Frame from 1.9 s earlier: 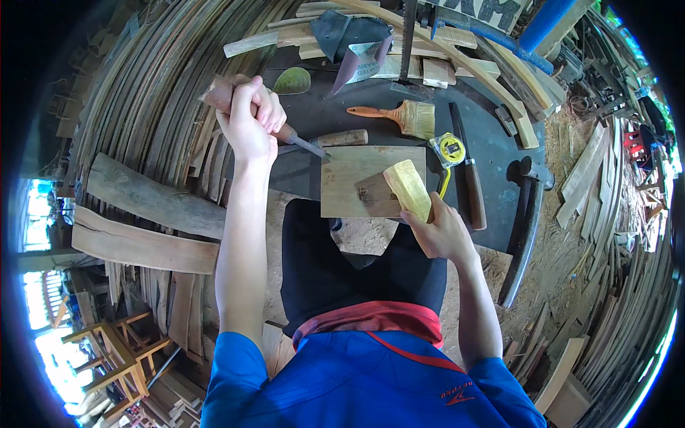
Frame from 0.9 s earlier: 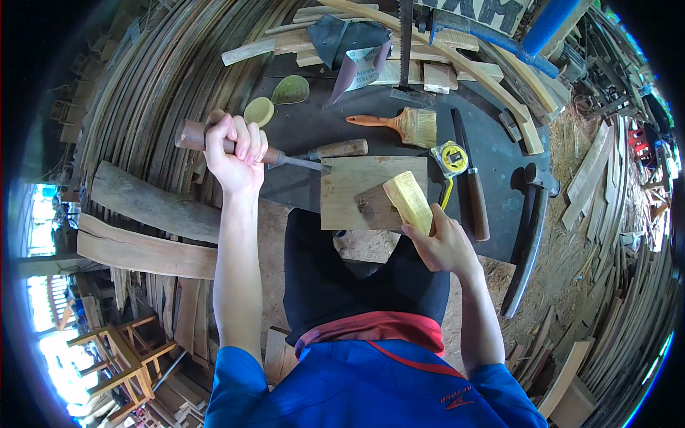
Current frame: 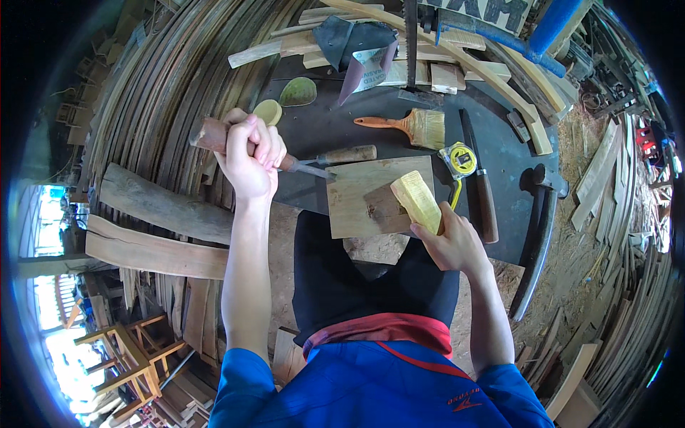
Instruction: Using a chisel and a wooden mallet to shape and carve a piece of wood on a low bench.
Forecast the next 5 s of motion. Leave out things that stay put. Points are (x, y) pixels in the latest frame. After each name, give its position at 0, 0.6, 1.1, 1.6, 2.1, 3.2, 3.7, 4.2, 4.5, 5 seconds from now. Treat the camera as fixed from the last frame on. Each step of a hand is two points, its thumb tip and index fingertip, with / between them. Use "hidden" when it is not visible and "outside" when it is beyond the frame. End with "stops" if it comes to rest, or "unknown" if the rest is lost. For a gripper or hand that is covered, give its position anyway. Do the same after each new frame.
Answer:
narrow chisel with reddish-brown wooden handle: (265, 155) (292, 134) (292, 131) (299, 126) (265, 157) (283, 144) (307, 127) (354, 147) (361, 151) (357, 142)
pale yellow wooden block mallet: (418, 204) (428, 178) (257, 38) (277, 34) (428, 144) (419, 174) (422, 171) (429, 172) (429, 177) (426, 181)
left hand: (246, 117)/(246, 138) (315, 104)/(308, 126) (319, 105)/(316, 128) (328, 106)/(328, 126) (282, 123)/(279, 137) (317, 133)/(303, 141) (343, 134)/(326, 155) (414, 150)/(367, 145) (414, 158)/(373, 159) (401, 149)/(366, 153)
right hand: (414, 226)/(441, 226) (430, 208)/(455, 193) (362, 130)/(350, 10) (334, 117)/(362, 39) (418, 169)/(423, 143) (406, 198)/(414, 176) (415, 192)/(422, 174) (425, 185)/(428, 169) stops

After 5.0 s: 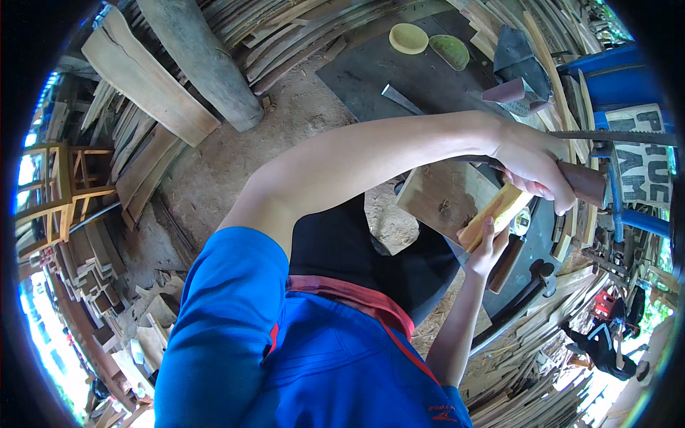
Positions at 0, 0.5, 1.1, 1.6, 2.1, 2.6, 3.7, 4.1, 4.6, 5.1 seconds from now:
narrow chisel with reddish-brown wooden handle: (530, 171) (527, 161) (524, 155) (525, 147) (284, 99) (274, 147) (300, 184) (311, 199) (344, 157) (474, 133)
pale yellow wooden block mallet: (496, 215) (573, 227) (637, 222) (670, 245) (504, 248) (504, 243) (502, 250) (502, 250) (502, 240) (497, 238)
left hand: (556, 213)/(529, 185) (547, 201)/(523, 180) (539, 195)/(521, 181) (545, 181)/(530, 166) (259, 60)/(258, 99) (200, 112)/(205, 140) unknown
right hand: (490, 217)/(494, 203) (548, 248)/(567, 228) (596, 269)/(621, 240) (655, 274)/(666, 243) (488, 261)/(500, 254) (489, 255)/(505, 257) (421, 238)/(446, 205) (428, 231)/(448, 199) (491, 238)/(517, 231) (477, 237)/(511, 231)

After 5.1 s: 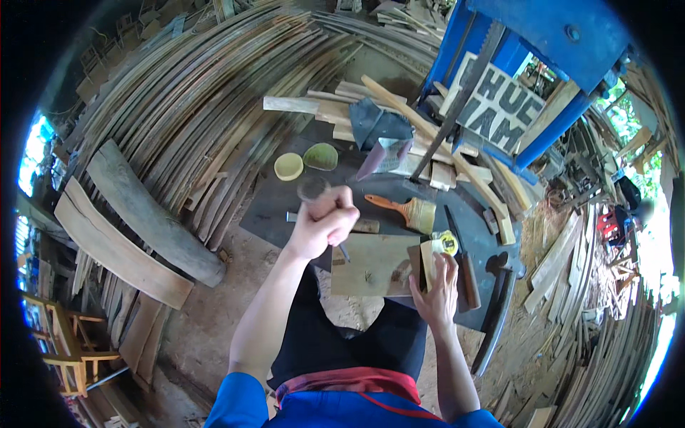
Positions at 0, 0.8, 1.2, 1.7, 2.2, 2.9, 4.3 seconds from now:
narrow chisel with reddish-brown wooden handle: (326, 217) (332, 233) (284, 225) (306, 201) (337, 195) (344, 198) (339, 202)
left hand: (354, 209)/(337, 220) (364, 234)/(341, 235) (299, 221)/(291, 219) (321, 198)/(310, 205) (359, 195)/(342, 201) (353, 183)/(345, 188) (370, 188)/(356, 209)

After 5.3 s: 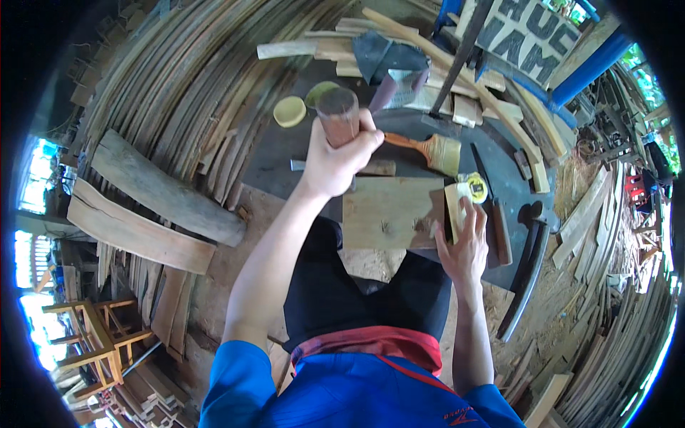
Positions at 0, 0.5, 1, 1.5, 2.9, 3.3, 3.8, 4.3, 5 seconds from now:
narrow chisel with reddish-brown wooden handle: (342, 135) (351, 128) (352, 129) (365, 128) (200, 271) (231, 260) (276, 252) (356, 248) (373, 121)
pale yellow wooden block mallet: (460, 215) (457, 211) (489, 167) (494, 104) (467, 214) (467, 219) (463, 230) (454, 231) (454, 231)
left hand: (379, 134)/(368, 147) (386, 132)/(373, 143) (387, 130)/(379, 135) (399, 132)/(384, 145) (158, 262)/(174, 277) (172, 243)/(189, 262) (218, 218)/(228, 238) (381, 273)/(373, 251) (358, 240)/(341, 226)
right hand: (441, 225)/(468, 198) (450, 229)/(461, 194) (484, 186)/(510, 139) (458, 101)/outside (467, 229)/(483, 201) (467, 231)/(486, 205) (458, 223)/(472, 204) (356, 276)/(355, 259) (344, 96)/(365, 117)

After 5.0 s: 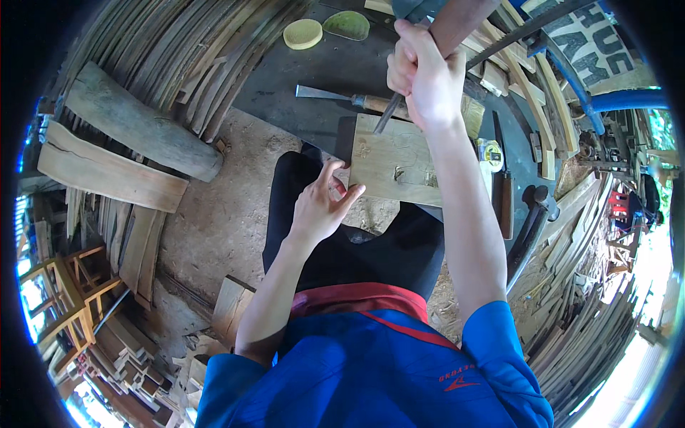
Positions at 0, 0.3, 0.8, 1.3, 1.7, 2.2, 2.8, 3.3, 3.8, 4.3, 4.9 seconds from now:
narrow chisel with reddish-brown wooden handle: (426, 62) (415, 64) (420, 65) (411, 68) (414, 70) (403, 73) (410, 79) (426, 72) (416, 79) (424, 76) (426, 77)
pale yellow wooden block mallet: (485, 187) (485, 187) (485, 187) (485, 187) (485, 187) (485, 187) (485, 187) (485, 187) (485, 187) (481, 205) (508, 178)
left hand: (361, 189)/(342, 170) (362, 191)/(345, 178) (363, 190)/(344, 184) (362, 190)/(345, 186) (362, 190)/(344, 187) (363, 189)/(347, 186) (319, 102)/(306, 98) (538, 92)/(500, 85) (527, 68)/(469, 68) (512, 50)/(474, 58) (507, 49)/(471, 59)
right hand: (399, 25)/(417, 55) (395, 11)/(405, 38) (393, 25)/(393, 63) (375, 34)/(378, 73) (385, 33)/(385, 71) (368, 34)/(376, 76) (374, 47)/(386, 83) (388, 65)/(389, 86) (364, 77)/(369, 90) (470, 184)/(496, 168) (501, 210)/(516, 198)

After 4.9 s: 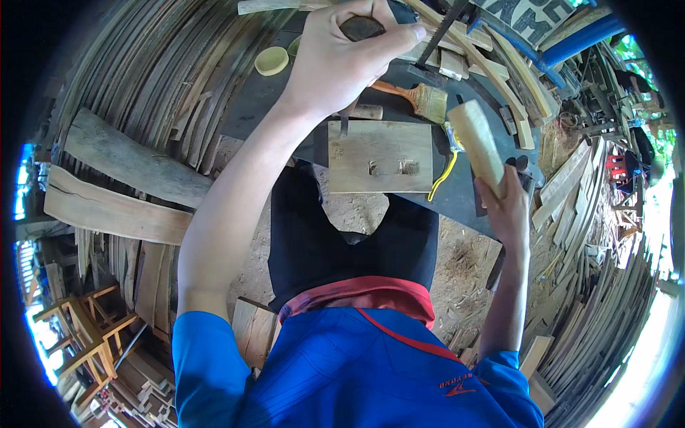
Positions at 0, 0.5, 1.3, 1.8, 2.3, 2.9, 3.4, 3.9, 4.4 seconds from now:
narrow chisel with reddish-brown wooden handle: (352, 73) (361, 68) (370, 70) (364, 69) (372, 65) (351, 67) (391, 74) (379, 79) (377, 64)
pale yellow wooden block mallet: (479, 152) (536, 57) (604, 25) (429, 51) (544, 16) (461, 13) (593, 78) (474, 62) hidden
left hand: (415, 28)/(383, 47) (421, 50)/(402, 60) (417, 69)/(406, 75) (421, 62)/(410, 70) (420, 55)/(395, 71) (399, 54)/(389, 66) (439, 69)/(416, 75) (422, 75)/(398, 79) (423, 57)/(405, 61)
right hand: (480, 184)/(494, 171) (542, 127)/(563, 88) (595, 76)/(585, 35) (477, 113)/(500, 71) (560, 73)/(563, 30) (496, 88)/(511, 40) (599, 109)/(603, 75) (474, 89)/(472, 56) (445, 96)/(455, 61)

